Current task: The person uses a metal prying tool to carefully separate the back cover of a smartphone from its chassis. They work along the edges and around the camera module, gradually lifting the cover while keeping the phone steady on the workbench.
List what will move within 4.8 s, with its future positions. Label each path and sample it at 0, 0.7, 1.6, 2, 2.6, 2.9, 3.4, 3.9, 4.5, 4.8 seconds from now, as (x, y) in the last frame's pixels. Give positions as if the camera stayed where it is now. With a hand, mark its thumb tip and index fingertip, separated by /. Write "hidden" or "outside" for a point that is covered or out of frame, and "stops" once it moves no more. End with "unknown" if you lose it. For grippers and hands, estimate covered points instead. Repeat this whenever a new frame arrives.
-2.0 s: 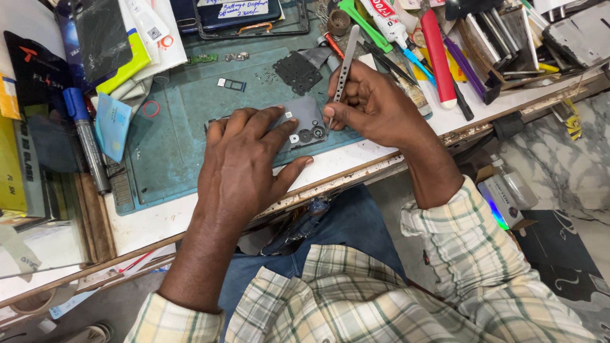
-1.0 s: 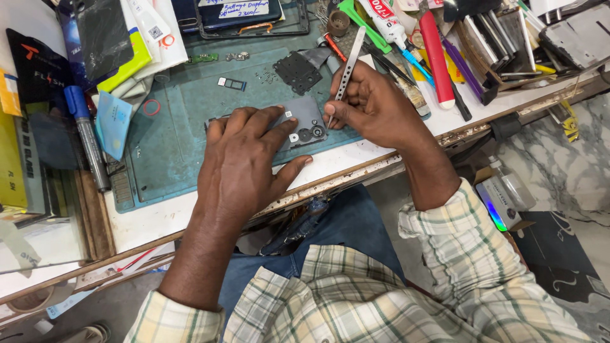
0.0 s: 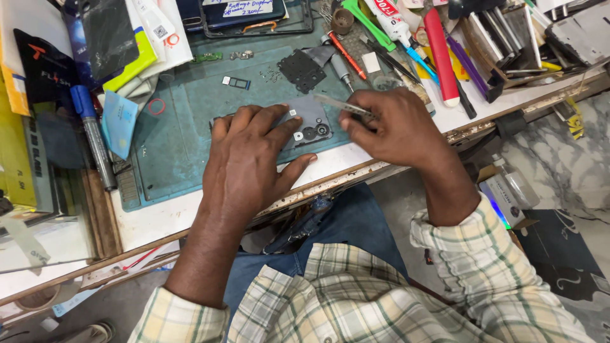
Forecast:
metal tweezers: (351, 109) (387, 88) (393, 96) (373, 145) (370, 145) (369, 146) (371, 145) (367, 147) stops
left hand: (312, 159)/(297, 122) (311, 160)/(296, 123) (310, 162)/(295, 122) (305, 160)/(282, 120) (305, 159)/(283, 120) (305, 159)/(283, 120) (305, 158)/(283, 120) (304, 157)/(284, 120) (302, 158)/(282, 121) (295, 149)/(276, 118)
right hand: (344, 123)/(352, 119) (378, 102)/(393, 104) (395, 105)/(397, 75) (366, 148)/(360, 136) (362, 149)/(358, 136) (361, 149)/(358, 137) (362, 147)/(359, 134) (358, 148)/(356, 137) (357, 150)/(357, 139) (357, 148)/(354, 135)

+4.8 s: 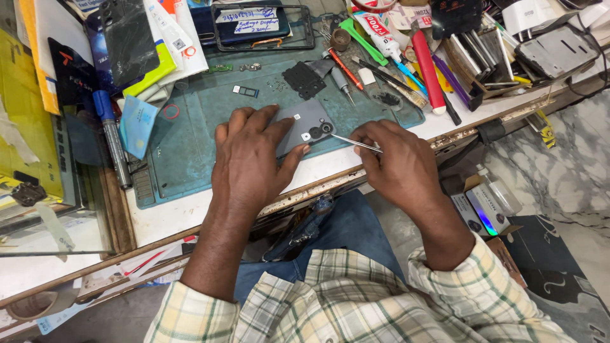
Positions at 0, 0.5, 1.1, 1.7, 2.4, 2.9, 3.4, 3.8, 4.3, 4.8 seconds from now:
grey smartphone: (296, 128) (292, 131) (293, 130) (292, 128) (297, 112) stops
metal tweezers: (367, 147) (353, 137) (369, 152) (365, 150) (362, 132) (358, 135) (361, 124) (364, 134) stops
left hand: (303, 149)/(287, 123) (302, 152)/(280, 106) (304, 158)/(285, 111) (305, 157)/(284, 108) (314, 136)/(280, 83) (315, 137)/(279, 87) (317, 139)/(279, 87) stops
right hand: (359, 149)/(357, 138) (348, 137)/(345, 127) (354, 154)/(354, 139) (350, 149)/(351, 143) (354, 130)/(353, 116) (347, 132)/(349, 123) (352, 123)/(348, 110) (350, 126)/(351, 116) (349, 131)/(351, 124) (349, 132)/(353, 125)

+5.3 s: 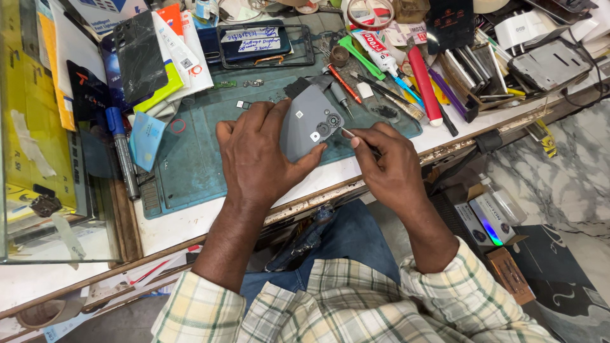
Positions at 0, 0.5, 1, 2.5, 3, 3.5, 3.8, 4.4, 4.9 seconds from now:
right hand: (352, 139)/(347, 129) (351, 141)/(348, 126) (352, 144)/(352, 129) (351, 143)/(350, 138) (350, 145)/(352, 139) (351, 145)/(355, 141) (347, 147)/(358, 144) (346, 148)/(355, 147) (349, 145)/(348, 145)

